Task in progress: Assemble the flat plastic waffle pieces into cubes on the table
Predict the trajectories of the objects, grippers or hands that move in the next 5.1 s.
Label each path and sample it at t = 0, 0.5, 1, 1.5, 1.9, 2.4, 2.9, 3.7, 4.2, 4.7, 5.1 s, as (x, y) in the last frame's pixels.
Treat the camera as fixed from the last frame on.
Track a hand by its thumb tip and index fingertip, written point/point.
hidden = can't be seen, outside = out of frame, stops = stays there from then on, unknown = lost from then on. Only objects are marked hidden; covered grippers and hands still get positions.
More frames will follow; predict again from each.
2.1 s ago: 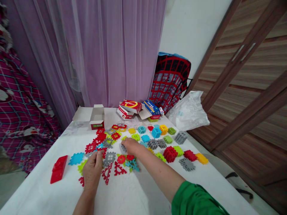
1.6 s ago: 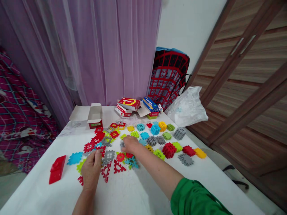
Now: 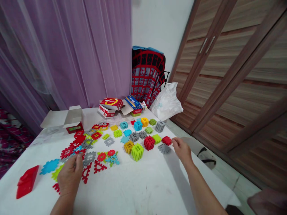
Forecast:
small stack of grey waffle pieces: (165, 149) (164, 149) (163, 148) (163, 148) (163, 147) (163, 148) (162, 149) (163, 148) (154, 152) (122, 170) (114, 169)
left hand: (80, 157)/(82, 157) (79, 171)/(79, 167) (78, 176)/(79, 172) (79, 175)/(80, 173) (80, 175)/(79, 173) (79, 175)/(79, 172) (80, 175)/(80, 172) (80, 174)/(80, 172) (88, 174)/(88, 170) (121, 170)/(120, 162) (113, 175)/(112, 171)
right hand: (172, 140)/(170, 141) (164, 154)/(167, 147) (163, 152)/(166, 146) (163, 152)/(166, 146) (164, 151)/(166, 147) (165, 152)/(167, 147) (164, 153)/(166, 147) (164, 152)/(166, 146) (156, 158)/(157, 150) (126, 172)/(123, 166) (126, 173)/(122, 159)

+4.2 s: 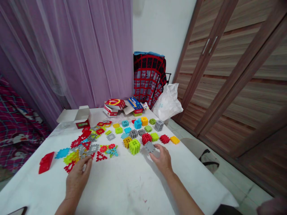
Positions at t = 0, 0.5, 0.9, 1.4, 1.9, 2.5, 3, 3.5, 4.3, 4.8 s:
small stack of grey waffle pieces: (150, 148) (119, 159) (112, 159) (112, 162) (111, 162) (112, 161) (112, 160) (111, 160) (111, 158) (109, 152)
left hand: (91, 161)/(91, 159) (118, 158)/(118, 153) (111, 163)/(111, 160) (110, 166)/(110, 161) (109, 165)/(110, 161) (108, 165)/(108, 155) (108, 166)/(110, 160) (107, 166)/(110, 161) (108, 164)/(110, 162) (106, 154)/(107, 154)
right hand: (151, 153)/(153, 146) (122, 162)/(119, 155) (123, 163)/(120, 151) (119, 165)/(115, 156) (115, 164)/(114, 151) (116, 167)/(115, 155) (115, 165)/(114, 156) (113, 162)/(112, 154) (115, 158)/(111, 154) (110, 153)/(112, 154)

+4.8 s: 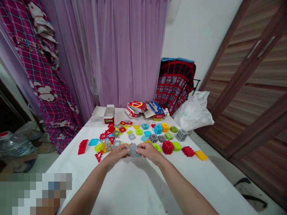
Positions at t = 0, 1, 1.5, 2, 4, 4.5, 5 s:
small stack of grey waffle pieces: (134, 150) (134, 155) (136, 156) (159, 135) (138, 121) stops
left hand: (131, 150)/(131, 151) (134, 153)/(130, 157) (134, 151)/(132, 156) (115, 148)/(114, 148) unknown
right hand: (134, 151)/(135, 153) (136, 162)/(132, 152) (138, 163)/(134, 152) (159, 140)/(157, 131) (139, 125)/(137, 121) (140, 126)/(138, 121) (144, 118)/(141, 116)

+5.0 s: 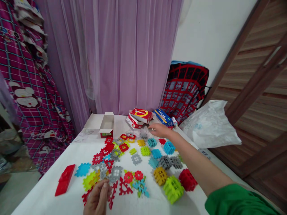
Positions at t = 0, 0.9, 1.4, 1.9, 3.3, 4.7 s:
grey square waffle piece: (116, 173) (116, 173) (116, 173) (117, 171) (134, 183) (144, 197)
left hand: (107, 185)/(107, 182) (116, 181)/(116, 173) (109, 181)/(111, 179) (118, 180)/(116, 177) (134, 188)/(127, 179) (139, 196)/(135, 199)
right hand: (152, 132)/(147, 129) (137, 197)/(129, 195) (135, 193)/(128, 192) (135, 193)/(127, 191) (140, 180)/(137, 173) (141, 201)/(136, 179)

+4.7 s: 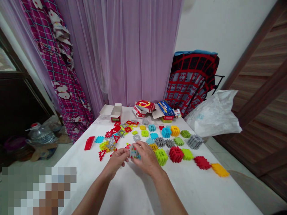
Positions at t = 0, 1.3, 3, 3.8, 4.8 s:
grey square waffle piece: (134, 152) (195, 133) hidden (194, 138) (194, 138)
left hand: (131, 152)/(130, 155) (119, 158)/(118, 158) (119, 158)/(118, 159) (117, 149)/(119, 150) (117, 150)/(120, 150)
right hand: (134, 158)/(131, 145) (198, 138)/(190, 132) unknown

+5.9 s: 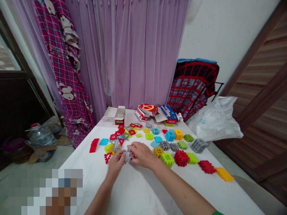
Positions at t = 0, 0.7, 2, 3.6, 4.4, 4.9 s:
grey square waffle piece: (129, 155) (141, 153) (202, 138) (201, 140) stops
right hand: (132, 160)/(128, 150) (144, 158)/(140, 148) (206, 144)/(198, 137) (203, 151)/(202, 152) (207, 146)/(193, 135) (204, 146)/(194, 138)

